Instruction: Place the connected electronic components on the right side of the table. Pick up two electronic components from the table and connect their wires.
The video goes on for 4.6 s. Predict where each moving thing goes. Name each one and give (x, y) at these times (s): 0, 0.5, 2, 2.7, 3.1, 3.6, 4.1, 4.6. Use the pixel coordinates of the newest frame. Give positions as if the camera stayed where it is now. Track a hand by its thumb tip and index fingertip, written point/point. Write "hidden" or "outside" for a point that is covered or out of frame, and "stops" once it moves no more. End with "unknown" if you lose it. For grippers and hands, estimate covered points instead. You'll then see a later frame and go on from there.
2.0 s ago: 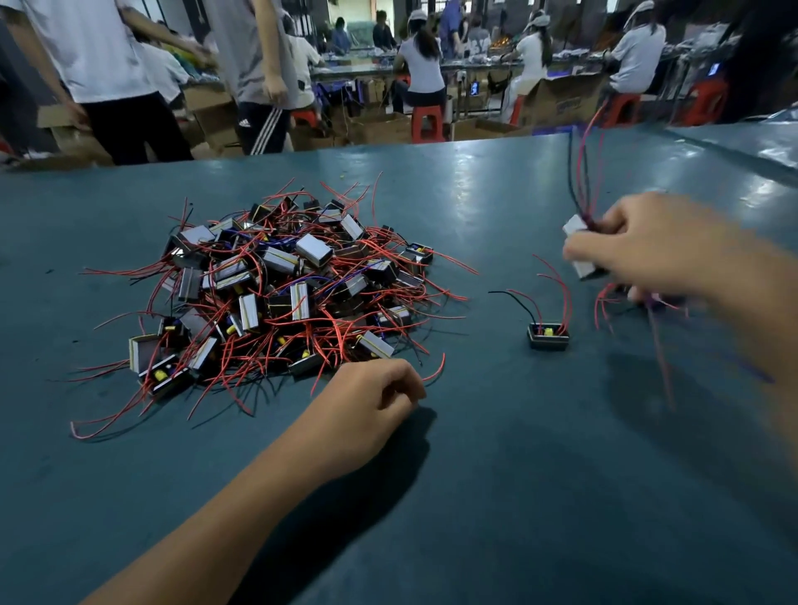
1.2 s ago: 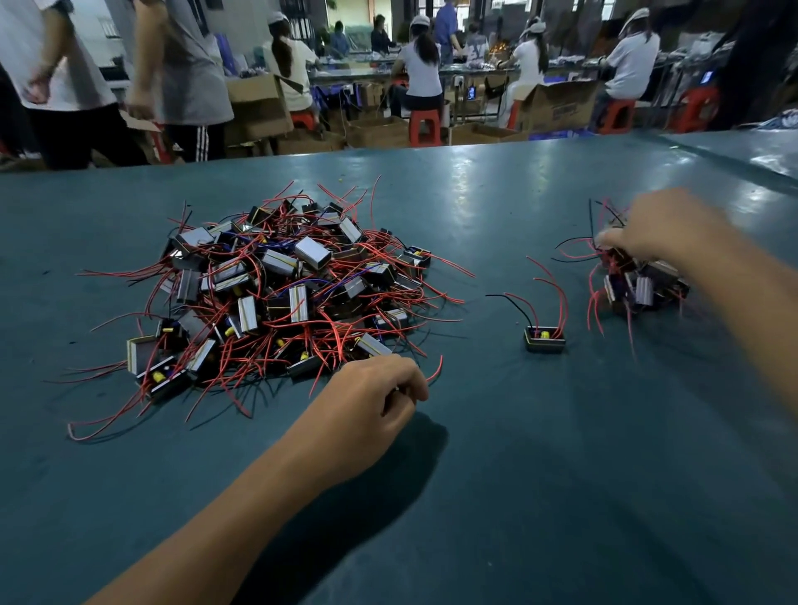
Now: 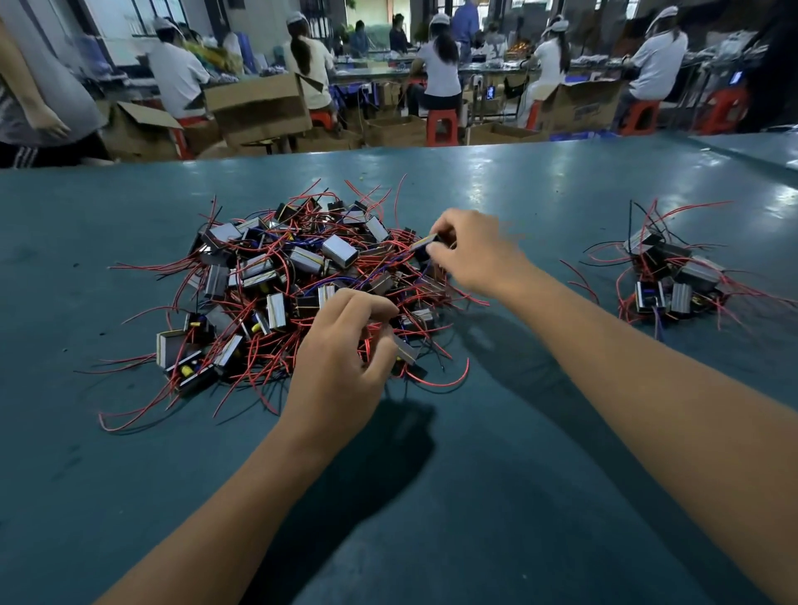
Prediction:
electronic component with blue wire: (426, 243) (498, 220) (431, 345) (380, 288) (384, 313) (376, 436) (363, 427) (366, 422)
electronic component with yellow part and red wires: (401, 354) (401, 354) (401, 354) (401, 354) (401, 354) (401, 354) (429, 345) (445, 325)
left hand: (388, 325)/(394, 313) (395, 332)/(405, 318) (414, 337)/(420, 355) (376, 293)/(373, 287) (389, 314)/(399, 282) (386, 429)/(389, 425) (368, 414)/(373, 404) (401, 361)/(401, 354)
right hand: (432, 243)/(433, 241) (509, 214)/(511, 215) (448, 331)/(455, 340) (501, 295)/(495, 294) (467, 321)/(467, 320) (406, 391)/(388, 353) (432, 358)/(434, 354) (468, 334)/(464, 321)

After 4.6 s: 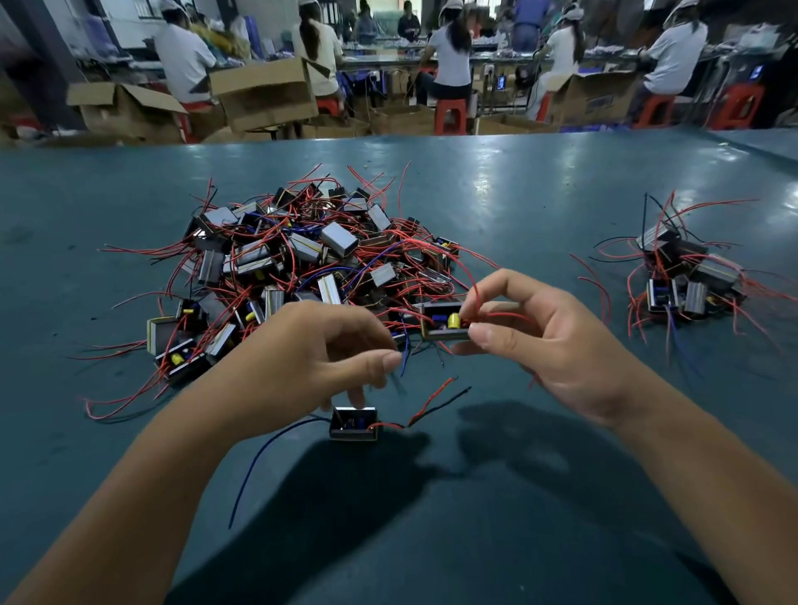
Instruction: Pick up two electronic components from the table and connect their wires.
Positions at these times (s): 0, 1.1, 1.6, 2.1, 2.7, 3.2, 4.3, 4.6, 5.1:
electronic component with yellow part and red wires: (445, 321) (421, 311) (439, 332) (420, 316) (481, 388) (475, 396) stops
left hand: (397, 357)/(398, 350) (410, 332)/(407, 304) (428, 352)/(426, 319) (411, 332)/(403, 309) (404, 444)/(401, 413) (406, 410)/(403, 409) (400, 402)/(400, 409) (407, 404)/(391, 406) (416, 392)/(400, 393)
right hand: (470, 331)/(466, 317) (513, 282)/(510, 287) (507, 275)/(513, 247) (510, 278)/(507, 282) (475, 406)/(491, 381) (449, 392)/(464, 394) (464, 414)/(478, 418) (461, 359)/(480, 369) (456, 368)/(445, 369)

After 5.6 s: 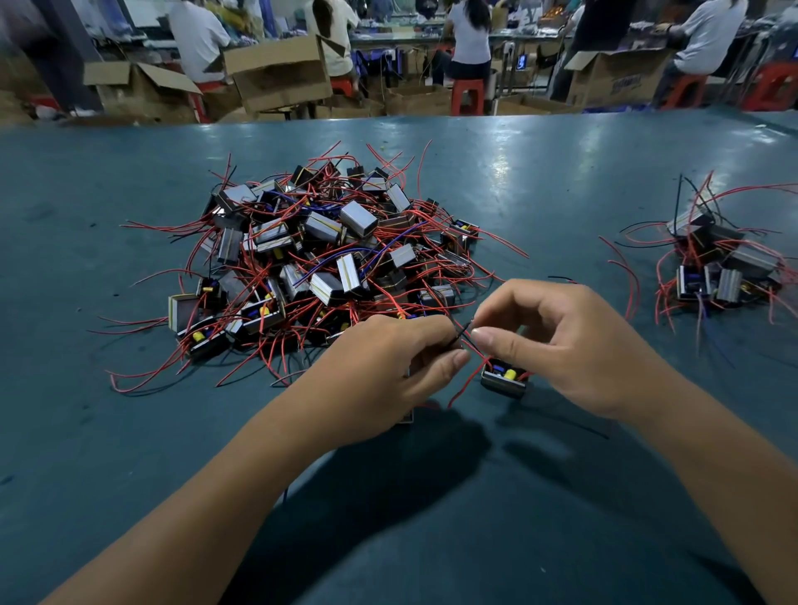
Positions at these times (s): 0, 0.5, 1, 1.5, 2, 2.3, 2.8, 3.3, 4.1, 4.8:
left hand: (466, 352)/(440, 366) (473, 355)/(445, 367) (460, 344)/(442, 366) (464, 355)/(445, 374) (466, 356)/(441, 377) (461, 351)/(440, 370) (471, 350)/(460, 362) (481, 374)/(474, 378) (471, 372)/(460, 382) (471, 377)/(458, 383)
right hand: (473, 335)/(478, 334) (467, 336)/(473, 336) (476, 338)/(491, 346) (489, 345)/(484, 338) (489, 342)/(489, 350) (507, 316)/(510, 320) (492, 369)/(493, 360) (491, 360)/(499, 360) (504, 350)/(512, 355) (489, 367)/(489, 370)

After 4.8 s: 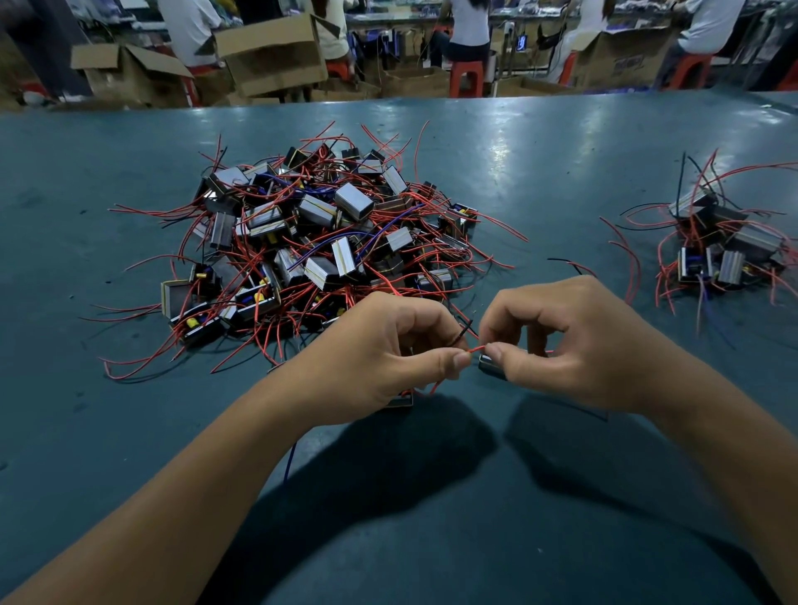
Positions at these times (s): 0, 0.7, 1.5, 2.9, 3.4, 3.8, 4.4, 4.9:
electronic component with blue wire: (400, 399) (397, 397) (398, 401) (389, 405) (389, 392) (375, 371) (390, 373) (378, 387)
electronic component with yellow part and red wires: (494, 364) (492, 362) (491, 364) (502, 360) (510, 361) (511, 380) stops
left hand: (470, 360)/(457, 367) (463, 353)/(448, 364) (463, 366)/(454, 373) (460, 391)/(462, 360) (403, 416)/(417, 378) (406, 395)/(405, 355) (435, 386)/(434, 376) (433, 346)/(421, 353)
right hand: (489, 350)/(489, 353) (496, 346)/(499, 351) (503, 348)/(509, 354) (510, 324)/(516, 323) (487, 373)/(491, 346) (482, 350)/(487, 317) (456, 334)/(462, 332) (463, 322)/(481, 328)

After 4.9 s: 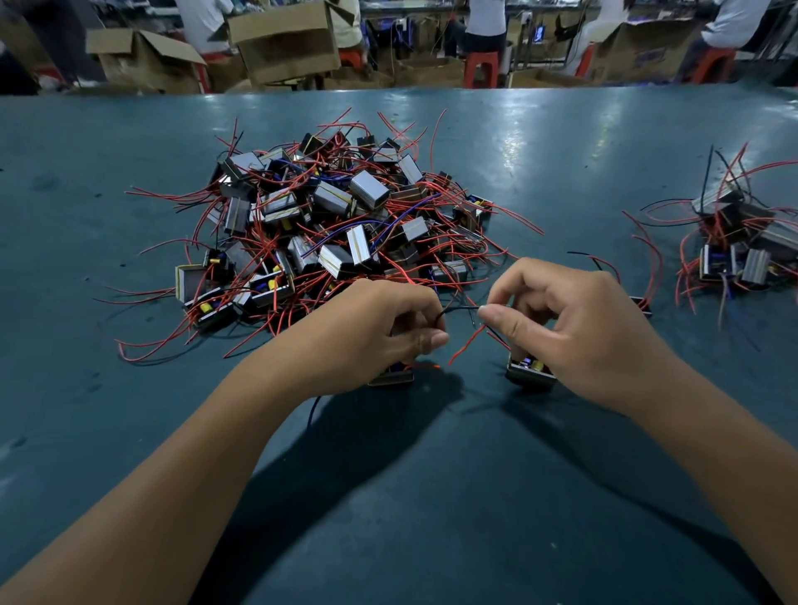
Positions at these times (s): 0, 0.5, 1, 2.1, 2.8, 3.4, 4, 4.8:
electronic component with yellow part and red wires: (531, 372) (531, 372) (531, 372) (525, 346) (518, 367) (519, 344) (526, 328) (512, 339)
left hand: (448, 336)/(436, 342) (441, 331)/(417, 311) (442, 354)/(441, 339) (443, 341)/(441, 337) (466, 303)/(452, 331) (456, 305)/(454, 325) (459, 305)/(460, 328) (465, 305)/(466, 327)
right hand: (480, 312)/(499, 319) (496, 410)/(511, 401) (522, 329)/(534, 327) (479, 350)/(487, 346) (474, 341)/(482, 347) (495, 294)/(488, 295) (509, 274)/(503, 278) (479, 306)/(480, 305)

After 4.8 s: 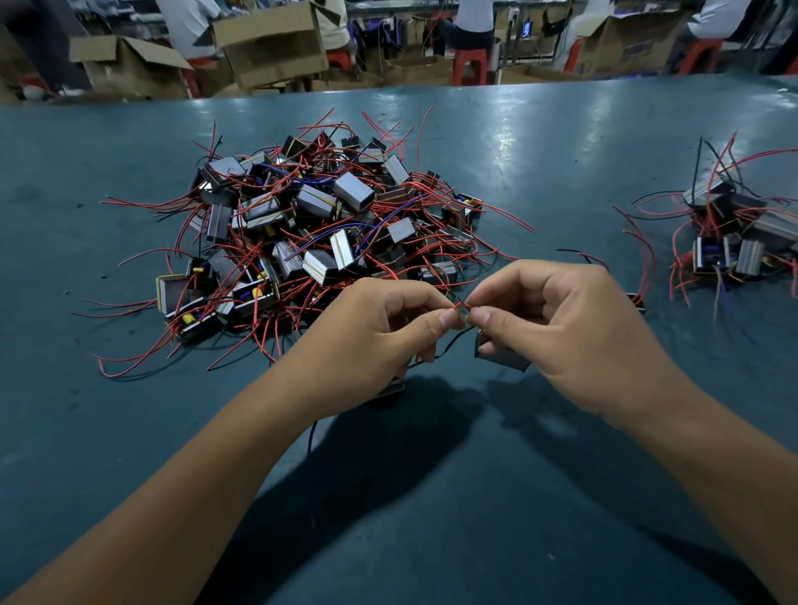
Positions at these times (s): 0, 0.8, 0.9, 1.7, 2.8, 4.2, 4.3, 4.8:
electronic component with yellow part and red wires: (501, 351) (492, 346) (491, 344) (487, 341) (502, 348) (497, 360) stops
left hand: (455, 312)/(456, 334) (454, 318)/(454, 338) (450, 306)/(455, 314) (464, 327)/(461, 319) (444, 310)/(456, 299) (464, 320)/(457, 311) (464, 326)/(454, 312) (471, 325)/(451, 313)

